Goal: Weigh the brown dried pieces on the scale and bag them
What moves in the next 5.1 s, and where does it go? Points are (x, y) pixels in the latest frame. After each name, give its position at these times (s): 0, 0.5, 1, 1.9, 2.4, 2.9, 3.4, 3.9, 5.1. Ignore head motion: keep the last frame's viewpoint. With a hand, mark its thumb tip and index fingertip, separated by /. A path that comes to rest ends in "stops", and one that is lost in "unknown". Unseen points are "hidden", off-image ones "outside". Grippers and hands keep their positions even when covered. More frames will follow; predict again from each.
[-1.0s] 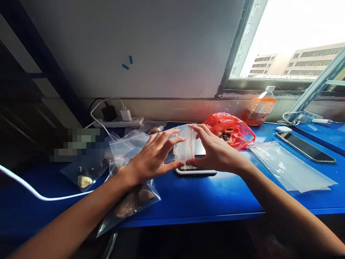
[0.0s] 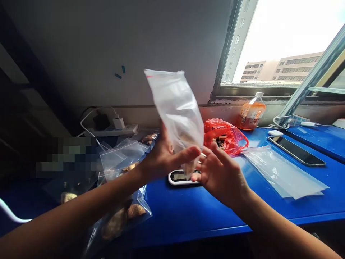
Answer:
clear zip bag with red seal line: (178, 119) (292, 111) (258, 133) (226, 109) (249, 100) (190, 125) (189, 127) (145, 156) (160, 210)
red plastic bag of dried pieces: (223, 137) (230, 139) (220, 139) (220, 136) stops
left hand: (202, 149)/(197, 127) (229, 145)/(231, 126) (213, 121)/(216, 122) (178, 170)/(179, 146) (163, 168)/(165, 156) (173, 142)/(172, 149) (162, 139)/(164, 142) (144, 124)/(147, 131) (177, 162)/(179, 165)
right hand: (206, 144)/(184, 148) (290, 135)/(280, 128) (267, 141)/(274, 128) (231, 101)/(227, 101) (278, 87)/(279, 83) (217, 129)/(220, 132) (214, 132)/(220, 125) (206, 139)/(207, 133) (183, 163)/(183, 156)

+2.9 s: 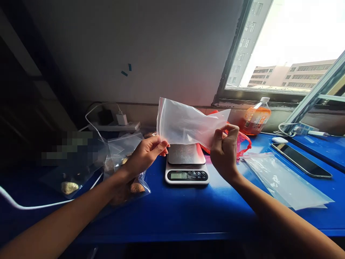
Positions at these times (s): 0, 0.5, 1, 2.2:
clear zip bag with red seal line: (190, 125) (189, 126) (143, 153) (152, 207)
left hand: (171, 141)/(170, 148) (160, 137)/(162, 140) (144, 121)/(146, 128) (174, 160)/(176, 164)
right hand: (216, 130)/(219, 134) (213, 133)/(220, 127) (204, 139)/(206, 134) (180, 162)/(180, 155)

